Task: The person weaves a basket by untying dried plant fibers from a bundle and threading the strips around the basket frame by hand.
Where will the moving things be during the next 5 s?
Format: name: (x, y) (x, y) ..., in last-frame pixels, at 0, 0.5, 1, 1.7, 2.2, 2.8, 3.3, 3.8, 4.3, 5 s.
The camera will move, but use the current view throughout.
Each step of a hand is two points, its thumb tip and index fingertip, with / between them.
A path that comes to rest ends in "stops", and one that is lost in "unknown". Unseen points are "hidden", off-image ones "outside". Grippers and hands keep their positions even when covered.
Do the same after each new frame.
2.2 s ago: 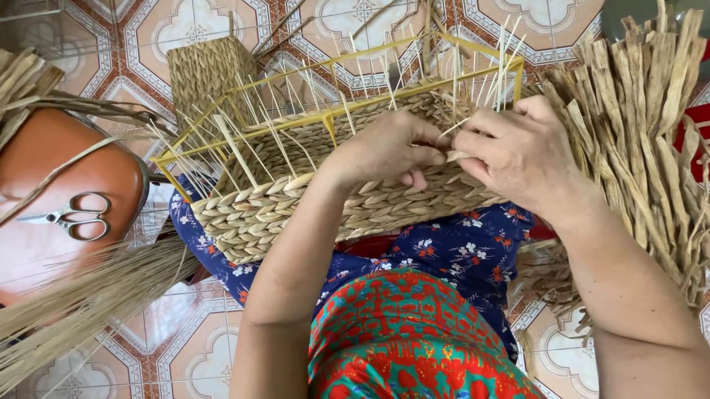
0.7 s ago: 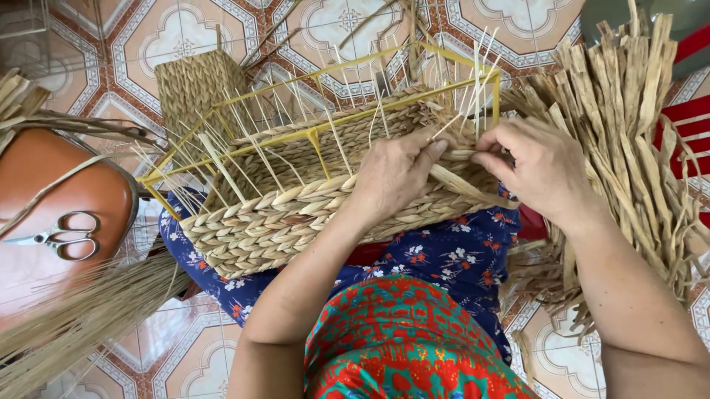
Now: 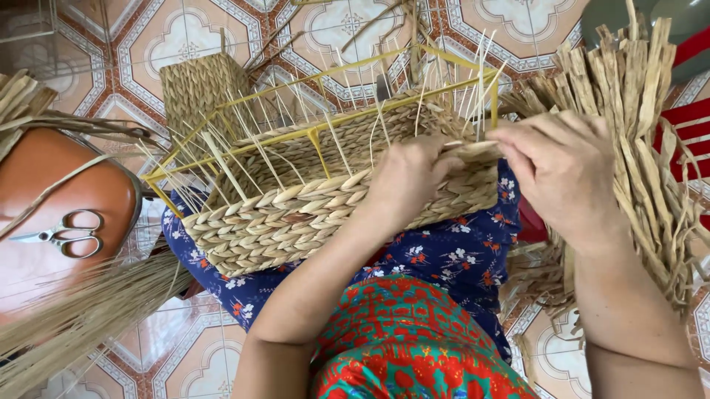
long dried fiber strip: (475, 147) (508, 93) (549, 68) (530, 140) (486, 149) (512, 201) (506, 188) (497, 170) (528, 68) (410, 120)
short dried fiber strip: (479, 183) (483, 180) (499, 186) (478, 165) (534, 93) (540, 107) (493, 139) (521, 132) hidden hidden
left hand: (454, 168)/(448, 137) (444, 149)/(443, 137) (459, 146)/(468, 124) (444, 146)/(446, 102) (464, 136)/(455, 128) (470, 130)/(465, 120) (482, 125)/(480, 126) (463, 151)/(471, 92) (492, 160)/(483, 131) (485, 132)/(470, 98)
right hand: (493, 152)/(495, 146) (501, 114)/(494, 109) (527, 132)/(529, 91) (489, 179)/(490, 168) (486, 150)/(490, 140) (534, 136)/(517, 135) (502, 141)/(513, 129) (515, 188)/(523, 171) (522, 104)/(528, 94) (481, 89)/(472, 76)

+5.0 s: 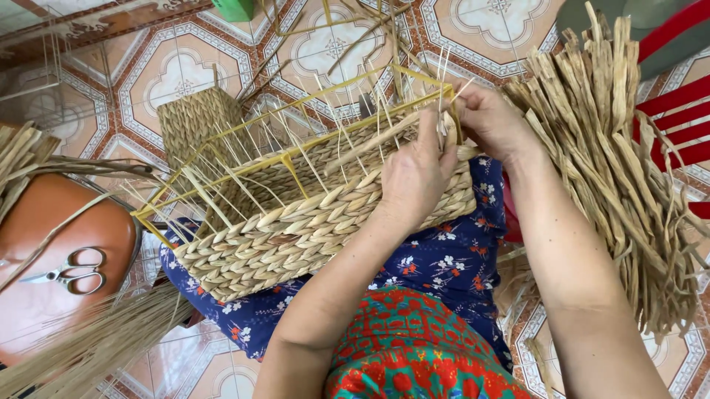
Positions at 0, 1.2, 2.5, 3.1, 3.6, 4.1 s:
woven basket with yellow frame: (313, 196) (315, 193) (350, 168) (330, 193) (301, 214) (306, 221)
long dried fiber strip: (383, 139) (513, 108) (468, 127) (288, 249) (292, 263) (290, 258)
short dried fiber strip: hidden (486, 165) hidden (315, 339) (299, 312) (308, 326)
left hand: (454, 143)/(435, 113) (438, 153)/(452, 130) (369, 135)/(356, 114) (221, 282)/(204, 268) (248, 283)/(234, 272) (247, 288)/(242, 279)
right hand: (449, 104)/(440, 92) (542, 112)/(518, 116) (538, 89)/(508, 66) (457, 218)/(473, 179) (372, 336)/(353, 319) (281, 267)/(269, 255)

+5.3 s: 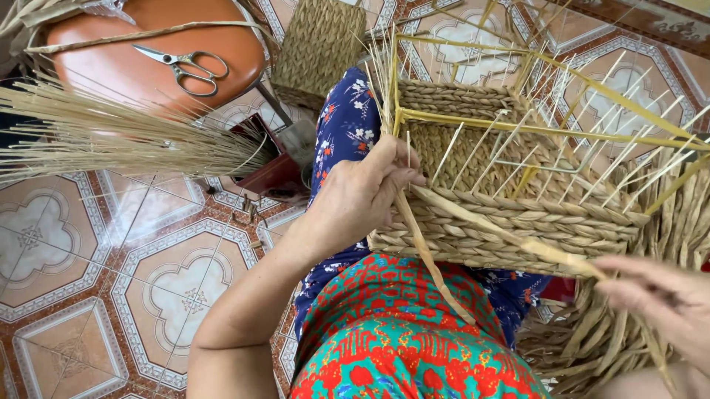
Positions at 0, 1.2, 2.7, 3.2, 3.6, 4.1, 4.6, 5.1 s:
woven basket with yellow frame: (516, 172) (528, 177) (532, 181) (532, 180) (532, 182) (534, 188) (531, 183) (539, 186)
long dried fiber strip: (521, 242) (448, 206) (523, 197) (550, 224) (513, 222) (540, 245) (562, 222) (496, 247)
short dried fiber strip: (430, 266) (543, 207) (479, 250) (496, 260) (495, 258) (561, 235) (501, 251) (508, 214)
left hand: (409, 170)/(409, 160) (435, 190)/(433, 182) (438, 197)/(442, 183) (462, 208)/(478, 194) (453, 192)/(452, 174) (471, 222)/(484, 200) (467, 200)/(471, 189) (467, 196)/(481, 185)
right hand: (602, 281)/(599, 257) (456, 226)/(463, 200) (500, 193)/(500, 181) (537, 240)/(563, 208) (542, 253)/(552, 234) (544, 248)/(541, 218) (493, 235)/(503, 217) (535, 235)/(566, 234)

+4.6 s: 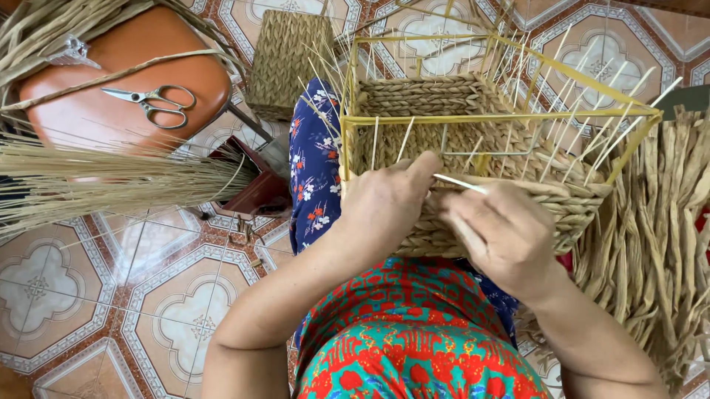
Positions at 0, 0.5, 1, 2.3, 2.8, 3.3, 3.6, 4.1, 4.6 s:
long dried fiber strip: (510, 186) (449, 222) (497, 200) (508, 194) (544, 213) (488, 256) (493, 231) (488, 252) (494, 255)
short dried fiber strip: (460, 225) (461, 189) (447, 217) (481, 234) (480, 225) (476, 201) (493, 171) (494, 194) (501, 190)
left hand: (421, 184)/(422, 173) (413, 180)/(423, 167) (440, 175)/(437, 162) (458, 195)/(470, 179) (434, 190)/(436, 174) (468, 230)/(456, 207) (462, 205)/(461, 188) (470, 195)/(467, 186) (469, 192)/(470, 182)
right hand: (450, 212)/(453, 193) (496, 203)/(523, 197) (470, 246)/(477, 231) (520, 207)/(533, 189) (639, 238)/(645, 228) (489, 184)/(507, 177) (498, 185)/(509, 179) (500, 198)/(504, 175) (514, 185)/(518, 182)

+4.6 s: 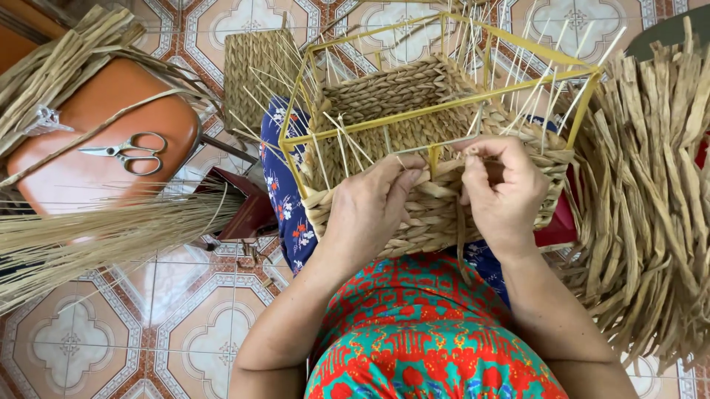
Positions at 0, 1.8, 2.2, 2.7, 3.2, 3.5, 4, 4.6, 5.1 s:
woven basket with yellow frame: (424, 150) (436, 143) (440, 137) (427, 136) (427, 139) (428, 140) (427, 142) (428, 138) (423, 141)
long dried fiber strip: (460, 233) (475, 213) (472, 212) (463, 217) (463, 219) (464, 220) (466, 220) (499, 176) (477, 160)
short dried fiber strip: (453, 166) (478, 162) (478, 162) hidden hidden hidden hidden hidden hidden
wide dried fiber strip: hidden hidden hidden (461, 164) (447, 168) (448, 170) (459, 165) (511, 188) (467, 207)
left hand: (419, 176)/(419, 166) (317, 197)/(268, 167) (422, 192)/(425, 164) (419, 161)/(415, 159) (412, 162)/(407, 166) (412, 163)/(409, 164) (419, 165)/(415, 169) (449, 201)/(464, 156) (431, 187)/(438, 171)

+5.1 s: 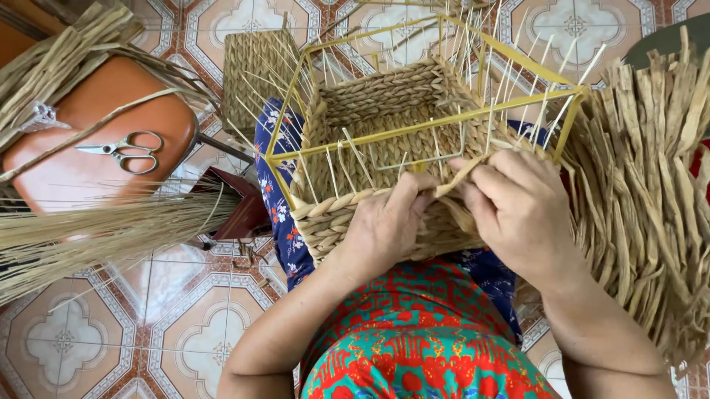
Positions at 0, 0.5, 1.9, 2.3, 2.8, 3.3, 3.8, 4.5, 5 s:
woven basket with yellow frame: (416, 150) (414, 153) (446, 151) (455, 151) (444, 155) (417, 153) (415, 155) (415, 150) (419, 148)
long dried fiber strip: (472, 168) (503, 186) (565, 197) (544, 215) (532, 207) (489, 194) stops
wide dried fiber strip: (460, 216) hidden (505, 238) (515, 236) (503, 232) (484, 231) (468, 229) stops
pale dried fiber strip: hidden hidden hidden (647, 195) (691, 161) (608, 257) (526, 217) (457, 191) (446, 190)
left hand: (424, 195)/(431, 180) (422, 202)/(431, 185) (444, 187)/(451, 167) (446, 184)/(449, 172) (425, 185)/(425, 149) (451, 262)/(448, 210) (437, 228)/(436, 210) (426, 191)/(428, 162) (423, 206)/(428, 199)
right hand: (460, 183)/(457, 165) (451, 196)/(454, 186) (662, 157)/(663, 139) (630, 198)/(639, 195) (687, 176)/(687, 171) (602, 249)/(598, 226) (531, 235)/(534, 215) (470, 197)/(474, 180) (457, 194)/(458, 165)

